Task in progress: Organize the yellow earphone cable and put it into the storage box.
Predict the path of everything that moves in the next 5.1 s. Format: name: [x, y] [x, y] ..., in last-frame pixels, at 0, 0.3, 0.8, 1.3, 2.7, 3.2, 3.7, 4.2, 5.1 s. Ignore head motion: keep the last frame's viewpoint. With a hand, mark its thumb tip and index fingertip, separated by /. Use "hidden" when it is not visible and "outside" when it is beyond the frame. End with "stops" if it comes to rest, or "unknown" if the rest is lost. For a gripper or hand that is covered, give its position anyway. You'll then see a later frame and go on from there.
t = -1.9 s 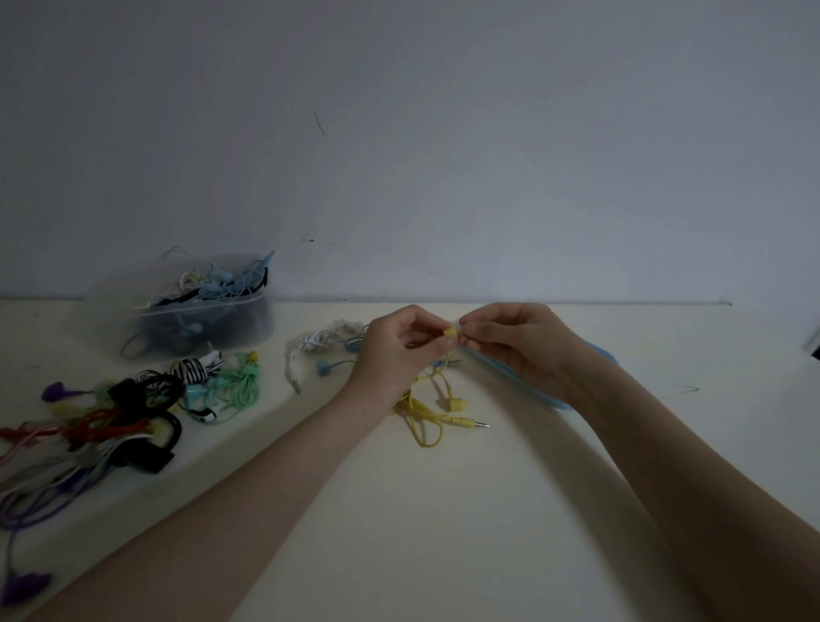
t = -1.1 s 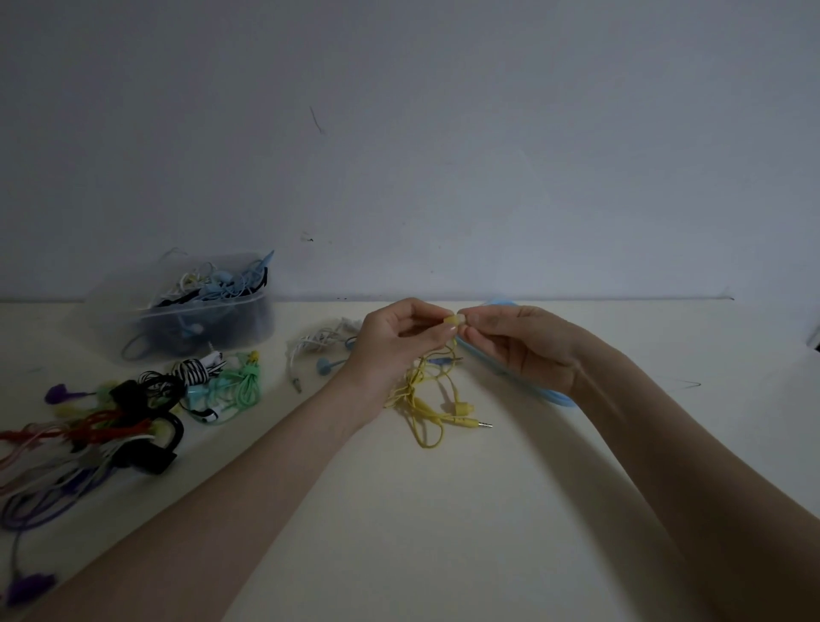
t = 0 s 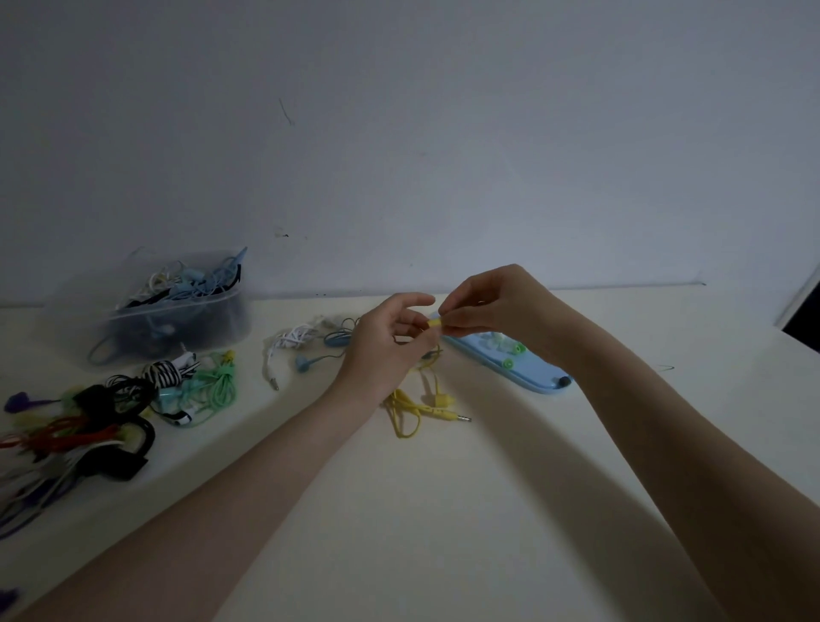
left hand: [442, 326]/[438, 296] [436, 323]/[434, 299] [438, 327]/[446, 303] [441, 338]/[446, 319] [430, 331]/[441, 323] [456, 364]/[463, 332] [449, 337]/[452, 323] [439, 324]/[440, 313] [433, 325]/[428, 320]
right hand: [448, 320]/[443, 316] [440, 319]/[435, 316] [494, 306]/[487, 312] [492, 341]/[486, 342] [442, 389]/[447, 395] [456, 356]/[455, 362] [452, 318]/[455, 324] [445, 322]/[433, 317] [444, 317]/[439, 312]

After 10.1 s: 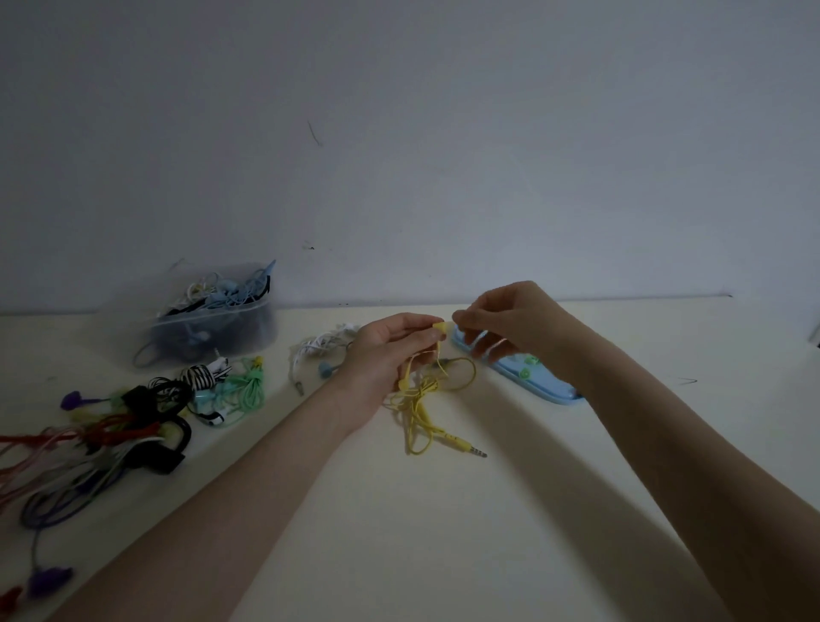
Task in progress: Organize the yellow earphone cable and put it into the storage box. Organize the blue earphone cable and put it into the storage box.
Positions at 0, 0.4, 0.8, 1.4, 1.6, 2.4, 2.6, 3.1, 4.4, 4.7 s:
yellow earphones: [423, 401] [412, 392] [341, 293] [189, 308] [196, 305] [186, 307] stops
blue earphones: [327, 369] [327, 369] [327, 369] [327, 369] [327, 369] [387, 341] [402, 316] [465, 342] [419, 374] [419, 374]
left hand: [438, 336]/[444, 325] [417, 362]/[421, 354] [349, 266]/[356, 262] [162, 296]/[178, 295] [181, 304]/[189, 304] [354, 348]/[357, 321] [375, 318]/[386, 306] [404, 322]/[410, 322] [433, 322]/[438, 315] [435, 325]/[440, 316]
right hand: [450, 320]/[457, 337] [440, 407]/[447, 410] [366, 284]/[369, 283] [204, 270]/[189, 275] [206, 289]/[192, 301] [414, 325]/[398, 331] [431, 306]/[421, 309] [479, 338]/[475, 340] [447, 327]/[446, 327] [449, 323]/[442, 321]

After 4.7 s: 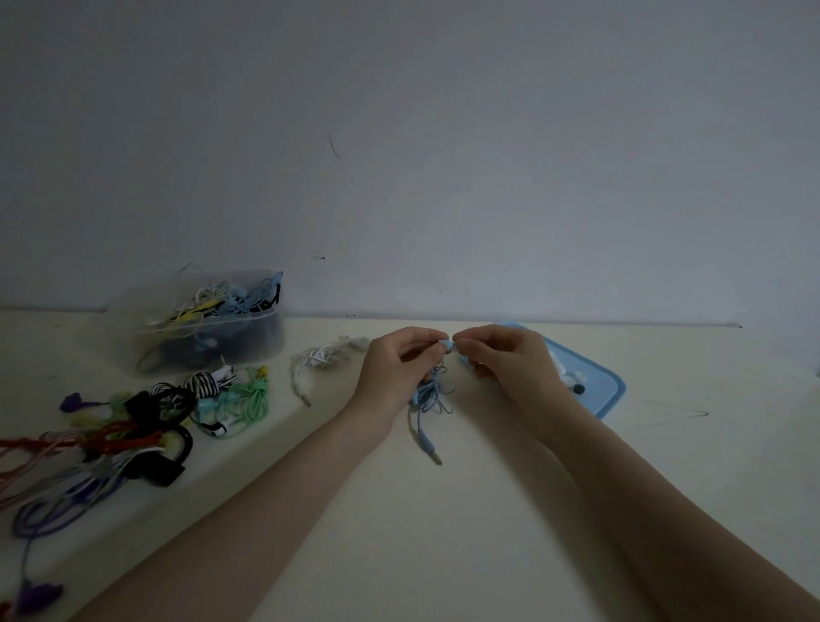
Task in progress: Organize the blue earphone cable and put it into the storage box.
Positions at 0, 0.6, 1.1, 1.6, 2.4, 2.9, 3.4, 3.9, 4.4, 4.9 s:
blue earphones: [428, 394] [429, 395] [430, 395] [429, 396] [429, 396] [429, 398] [432, 402] [433, 406] [438, 418] [436, 415]
left hand: [445, 344]/[451, 335] [439, 342]/[448, 336] [441, 343]/[450, 337] [445, 345]/[451, 337] [438, 343]/[449, 338] [445, 350]/[453, 345] [454, 360]/[455, 340] [460, 362]/[463, 345] [471, 373]/[470, 359] [468, 370]/[471, 352]
right hand: [459, 343]/[452, 340] [457, 343]/[450, 337] [460, 342]/[454, 338] [461, 341]/[450, 341] [456, 347]/[446, 345] [458, 353]/[449, 350] [457, 346]/[455, 347] [482, 314]/[478, 332] [525, 375]/[513, 374] [520, 347]/[506, 344]

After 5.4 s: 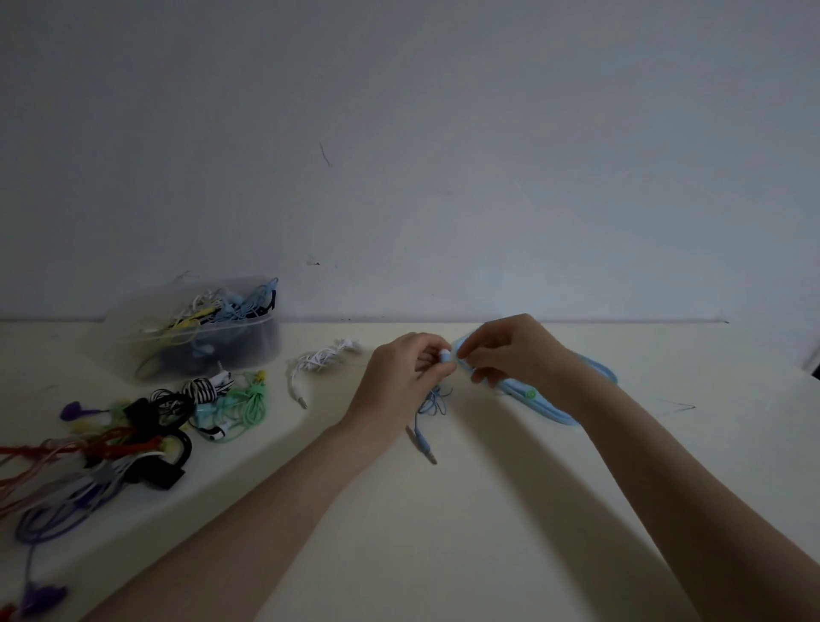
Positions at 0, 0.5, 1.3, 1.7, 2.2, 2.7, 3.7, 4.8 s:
blue earphones: [429, 404] [419, 388] stops
left hand: [450, 361]/[449, 347] [423, 338]/[430, 320] [423, 391]/[426, 383] [425, 357]/[430, 357] [425, 365]/[424, 354] stops
right hand: [472, 360]/[464, 362] [466, 354]/[464, 355] [429, 360]/[426, 352] [435, 365]/[427, 363] [442, 359]/[436, 352] [442, 358]/[435, 352] [440, 358]/[430, 353] [439, 359]/[429, 359]

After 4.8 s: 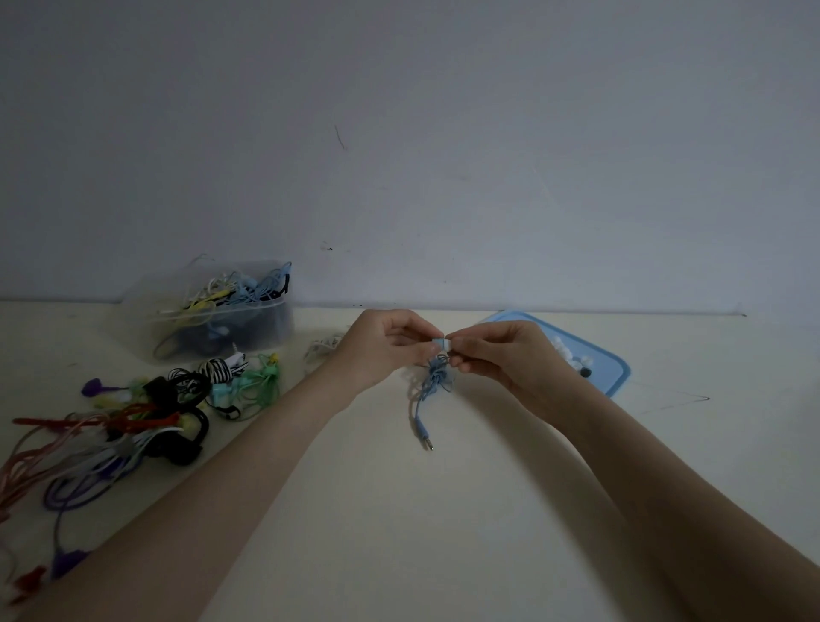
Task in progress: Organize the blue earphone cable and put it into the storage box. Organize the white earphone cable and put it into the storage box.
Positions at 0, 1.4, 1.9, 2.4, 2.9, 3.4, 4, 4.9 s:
blue earphones: [434, 376] [353, 255] [212, 284] stops
white earphones: [322, 349] [322, 349] [322, 349] [322, 349] [365, 342] [447, 379] [465, 374] [454, 360]
left hand: [438, 351]/[441, 339] [322, 236]/[330, 217] [159, 241]/[168, 224] [280, 283]/[295, 280] [382, 344]/[381, 339] [435, 347]/[458, 342] [478, 362]/[485, 360] [461, 334]/[455, 335]
right hand: [452, 345]/[442, 344] [352, 252]/[345, 242] [191, 264]/[198, 245] [335, 284]/[321, 288] [386, 331]/[384, 327] [538, 312]/[540, 321] [547, 327]/[534, 331] [468, 338]/[468, 336]

